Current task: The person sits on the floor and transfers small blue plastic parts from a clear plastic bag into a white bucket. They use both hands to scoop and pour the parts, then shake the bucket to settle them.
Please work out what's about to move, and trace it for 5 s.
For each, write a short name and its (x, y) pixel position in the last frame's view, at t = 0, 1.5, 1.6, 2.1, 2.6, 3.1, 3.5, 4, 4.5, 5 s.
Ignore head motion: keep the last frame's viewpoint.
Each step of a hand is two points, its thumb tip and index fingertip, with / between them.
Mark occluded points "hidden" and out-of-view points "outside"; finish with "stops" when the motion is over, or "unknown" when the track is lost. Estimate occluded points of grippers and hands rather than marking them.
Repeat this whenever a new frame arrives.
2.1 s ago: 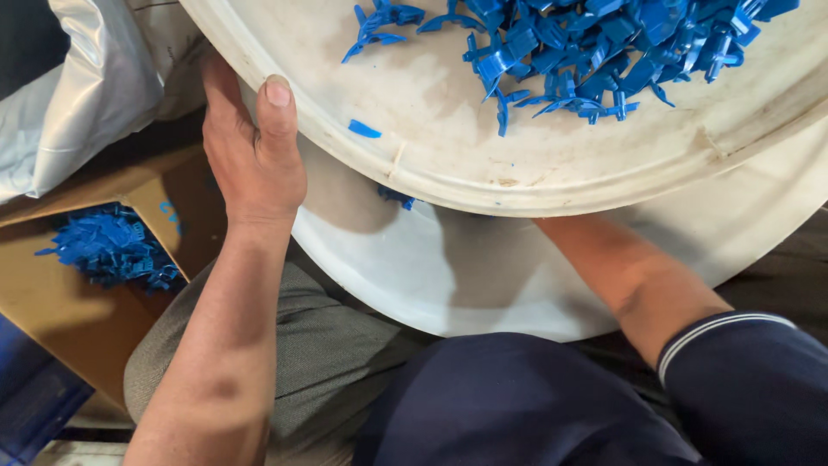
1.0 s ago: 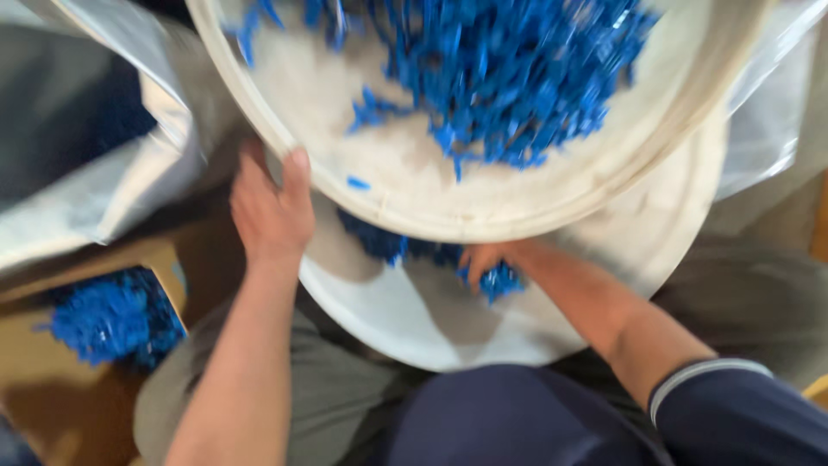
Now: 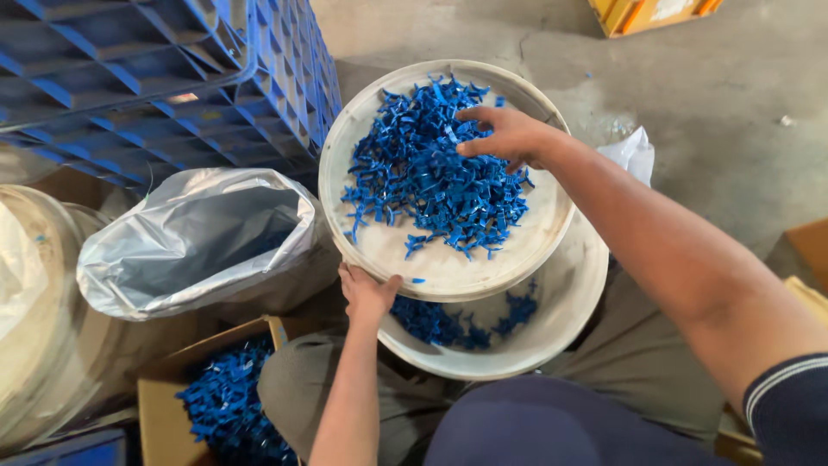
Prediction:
round white tray: (448, 179) (480, 202) (479, 202) (457, 250) stops
small bunch of blue plastic clips: hidden hidden hidden hidden hidden hidden hidden hidden (465, 321) (479, 306)
left hand: (401, 278)/(350, 259) (409, 326)/(381, 308) (405, 328)/(376, 312) (449, 321)/(399, 275) (454, 275)/(409, 236) (442, 263)/(406, 231) (459, 306)/(438, 280) (477, 321)/(466, 291) (463, 333)/(460, 310) (479, 316)/(473, 312)
right hand: (463, 150)/(463, 108) (564, 178)/(583, 159) (550, 182)/(580, 143) (502, 304)/(485, 251) (498, 265)/(486, 208) (522, 262)/(516, 222) (463, 288)/(457, 248) (556, 251)/(545, 242) (562, 299)/(560, 291) (511, 309)/(509, 288)

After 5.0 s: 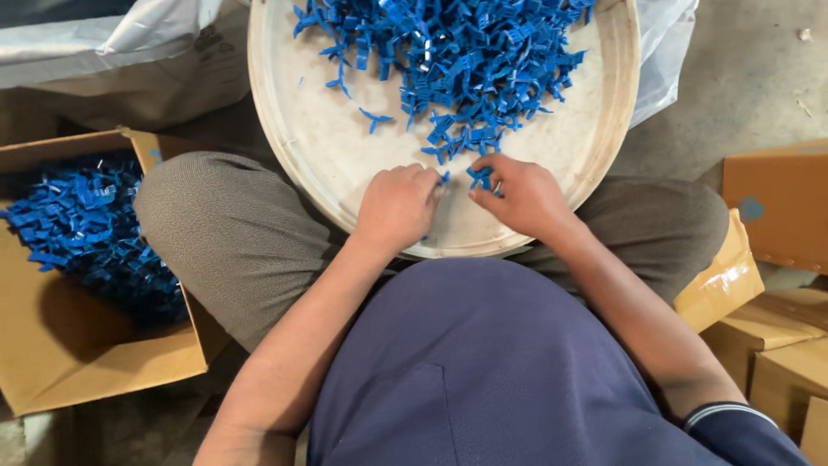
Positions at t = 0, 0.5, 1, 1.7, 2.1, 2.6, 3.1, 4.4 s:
small bunch of blue plastic clips: (440, 181) (431, 174) (421, 166) (391, 158) (387, 189) (378, 194) (379, 187) (402, 197)
left hand: (437, 194)/(431, 187) (406, 186)/(411, 172) (421, 172)/(434, 158) (386, 144)/(386, 137) (383, 157)/(387, 158) (380, 167)/(376, 159) (385, 157)/(383, 153) (414, 167)/(415, 162)
right hand: (475, 193)/(480, 168) (483, 186)/(481, 177) (518, 166)/(511, 148) (512, 195)/(513, 185) (418, 204)/(415, 158) (498, 174)/(496, 158) (497, 238)/(481, 227) (510, 178)/(509, 169)

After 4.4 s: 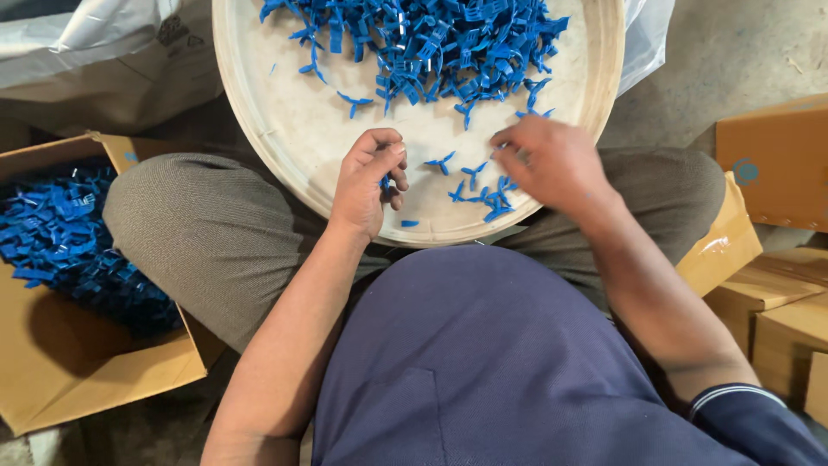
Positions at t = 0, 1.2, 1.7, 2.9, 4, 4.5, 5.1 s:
small bunch of blue plastic clips: (386, 183) (397, 178) (416, 190) (407, 189) (371, 182) (370, 186) (394, 178)
left hand: (395, 151)/(397, 145) (426, 172)/(423, 166) (433, 186)/(431, 179) (418, 153)/(434, 155) (377, 147)/(373, 135) (382, 152)/(379, 143) (420, 177)/(416, 161)
right hand: (496, 158)/(494, 148) (460, 207)/(457, 187) (446, 206)/(453, 192) (473, 146)/(460, 156) (437, 164)/(437, 129) (542, 112)/(551, 100) (437, 185)/(440, 167)

